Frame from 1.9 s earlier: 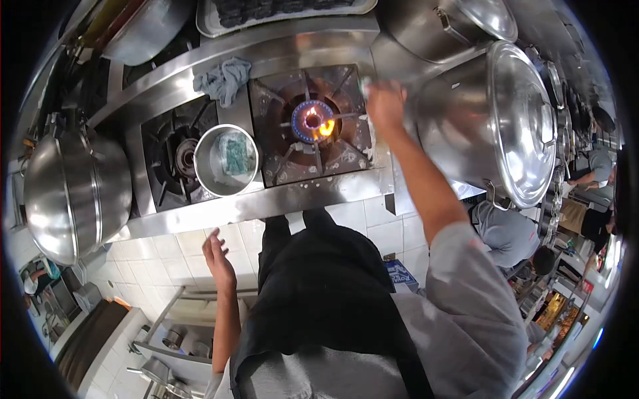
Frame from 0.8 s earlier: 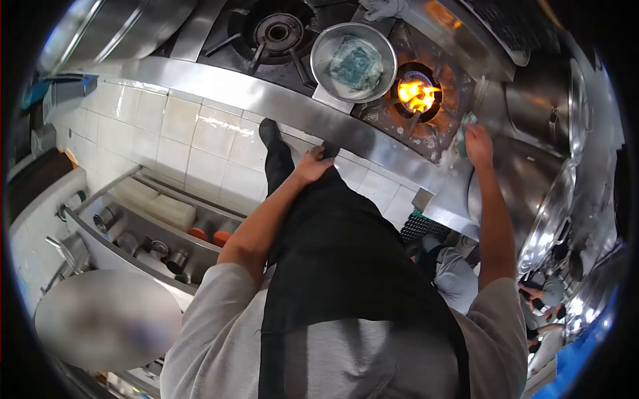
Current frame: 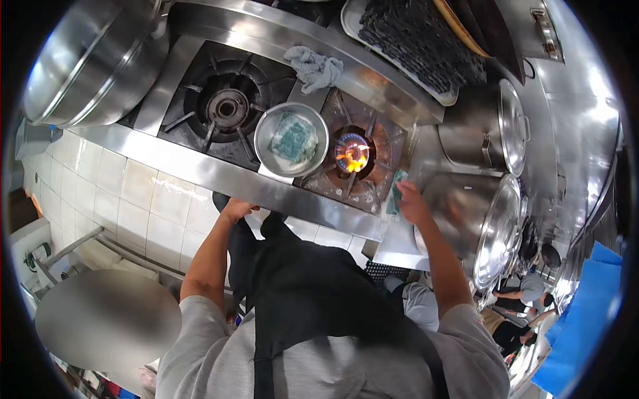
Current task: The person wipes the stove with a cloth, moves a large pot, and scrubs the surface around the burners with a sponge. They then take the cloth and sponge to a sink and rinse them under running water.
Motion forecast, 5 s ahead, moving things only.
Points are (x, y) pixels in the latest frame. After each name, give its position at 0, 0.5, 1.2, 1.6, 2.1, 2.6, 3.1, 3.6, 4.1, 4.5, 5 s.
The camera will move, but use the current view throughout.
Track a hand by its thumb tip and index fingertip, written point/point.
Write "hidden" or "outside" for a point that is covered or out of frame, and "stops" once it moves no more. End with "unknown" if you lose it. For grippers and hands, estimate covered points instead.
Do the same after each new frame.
green scouring pad: (396, 192) (404, 165) (412, 166) (397, 95) (415, 93) (379, 62) (353, 75) (361, 76) (362, 84) (405, 113) (397, 111)
left hand: (257, 200)/(257, 198) (265, 201)/(264, 201) (262, 208)/(260, 203) (195, 269)/(196, 273) (186, 267)/(186, 270) (176, 266)/(176, 269) (170, 248)/(170, 250) (170, 267)/(171, 268) (172, 259)/(172, 261) (166, 252)/(166, 254) (176, 247)/(176, 248)
right hand: (397, 202)/(398, 184) (403, 174)/(406, 157) (419, 168)/(421, 164) (406, 95)/(408, 88) (413, 100)/(417, 91) (373, 75)/(380, 73) (366, 75)/(366, 75) (366, 83)/(366, 87) (361, 93)/(367, 90) (394, 110)/(398, 110) (391, 118)/(394, 114)

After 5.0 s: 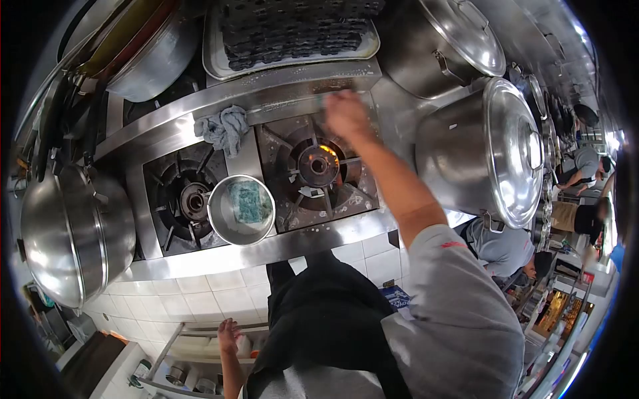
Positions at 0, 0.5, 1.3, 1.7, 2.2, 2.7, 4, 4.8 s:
green scouring pad: (327, 100) (378, 166) (369, 129) (380, 185) (368, 140) (361, 100) (382, 151) (287, 74)
left hand: (230, 320)/(231, 319) (234, 311)/(235, 310) (237, 311)/(238, 310) (229, 308)/(229, 306) (234, 313)/(234, 311) (243, 319)/(244, 318) (242, 310)/(244, 309) (230, 323)/(231, 324)
right hand: (326, 112)/(329, 104) (385, 171)/(381, 166) (376, 149)/(374, 134) (383, 195)/(381, 181) (376, 154)/(371, 147) (367, 116)/(361, 105) (397, 146)/(395, 139) (295, 87)/(293, 80)

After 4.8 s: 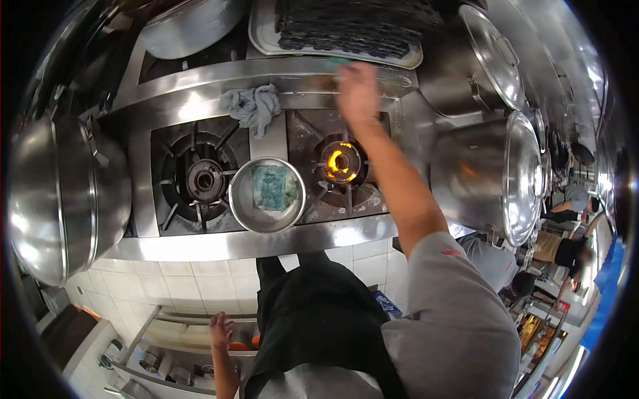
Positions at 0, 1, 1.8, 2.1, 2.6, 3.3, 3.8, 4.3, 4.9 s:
green scouring pad: (337, 65) (316, 96) (287, 153) (255, 189) hidden hidden hidden hidden hidden
black and yellow abrasive sheet: hidden hidden hidden hidden hidden hidden (281, 184) (281, 189) (272, 203)
left hand: (221, 314)/(223, 315) (227, 318)/(229, 319) (227, 317)/(229, 316) (231, 315)/(233, 314) (238, 323)/(241, 322) (230, 318)/(233, 316) stops
right hand: (343, 80)/(341, 73) (323, 100)/(334, 95) (287, 151)/(277, 144) (258, 194)/(260, 177) (259, 195)/(264, 174) (254, 184)/(273, 177) (287, 181)/(278, 164) (288, 176)/(287, 167) (271, 205)/(271, 199)

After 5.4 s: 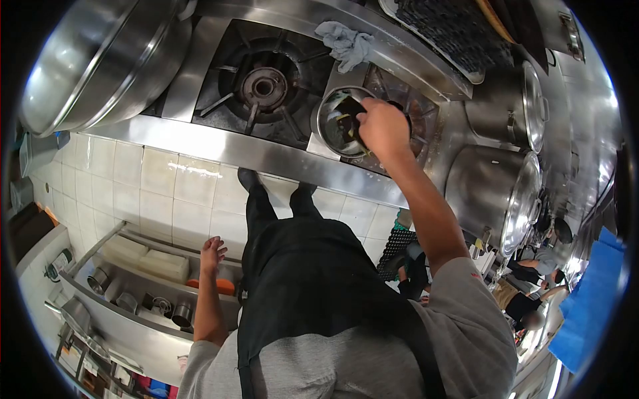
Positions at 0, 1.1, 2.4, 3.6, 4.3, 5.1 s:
small black and yellow abrasive piece: hidden hidden (452, 143) (446, 131) (436, 151) (444, 114)
left hand: (217, 238)/(219, 238) (215, 235)/(216, 234) (216, 227)/(214, 226) (230, 234)/(228, 234) (229, 236)/(227, 237) (236, 238)/(234, 238)
right hand: (365, 112)/(367, 107) (326, 131)/(336, 107) (448, 153)/(452, 144) (441, 146)/(442, 136) (434, 157)/(437, 141) (440, 129)/(442, 120)

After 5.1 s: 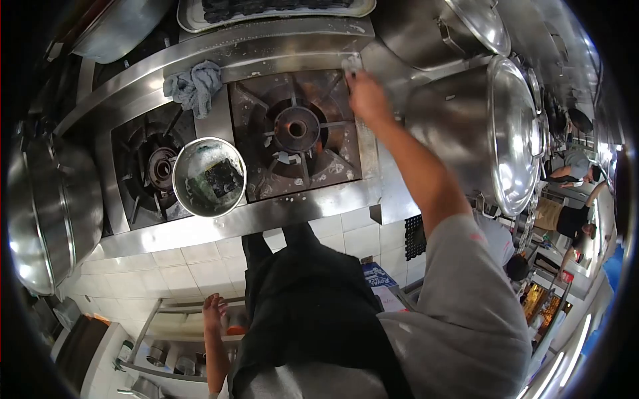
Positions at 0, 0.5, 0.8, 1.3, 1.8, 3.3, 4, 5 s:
small black and yellow abrasive piece: (352, 75) (356, 78) (367, 113) (373, 162) (369, 158) (362, 139) (357, 104) (370, 156)
left hand: (216, 296)/(217, 295) (216, 295)/(218, 294) (221, 300)/(224, 300) (215, 293)/(218, 292) (201, 288)/(204, 286) (202, 290)/(205, 288) (213, 290)/(215, 290) (205, 291)/(208, 289)
right hand: (357, 95)/(354, 84) (363, 99)/(359, 85) (370, 126)/(362, 112) (377, 176)/(370, 157) (369, 167)/(364, 150) (366, 146)/(358, 135) (361, 111)/(352, 100) (368, 165)/(365, 147)

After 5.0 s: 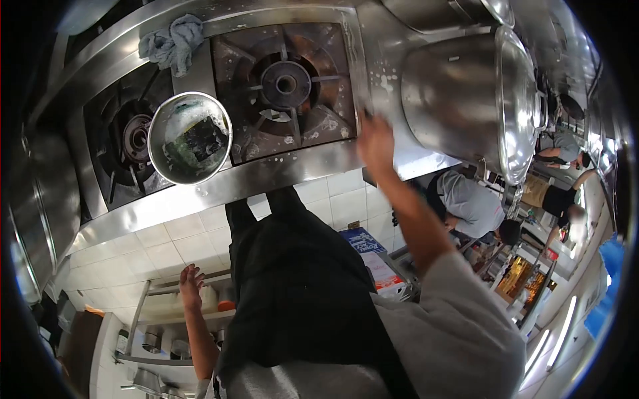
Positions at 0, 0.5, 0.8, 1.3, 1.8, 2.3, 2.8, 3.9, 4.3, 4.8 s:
small black and yellow abrasive piece: (366, 114) (371, 101) (358, 75) (175, 125) (146, 139) (111, 125) (285, 3) (323, 5) (262, 11) (333, 17)
left hand: (192, 268)/(194, 266) (199, 273)/(200, 272) (205, 274)/(206, 271) (189, 275)/(191, 272) (185, 279)/(188, 278) (175, 275)/(178, 273) (175, 272)/(177, 270) (172, 284)/(176, 283) (167, 275)/(170, 274) (175, 274)/(178, 273)
right hand: (364, 123)/(361, 103) (374, 111)/(370, 101) (365, 90)/(357, 81) (192, 136)/(182, 129) (167, 141)/(166, 135) (130, 137)/(147, 129) (312, 18)/(300, 11) (314, 14)/(312, 9) (266, 23)/(265, 24) (334, 18)/(334, 16)

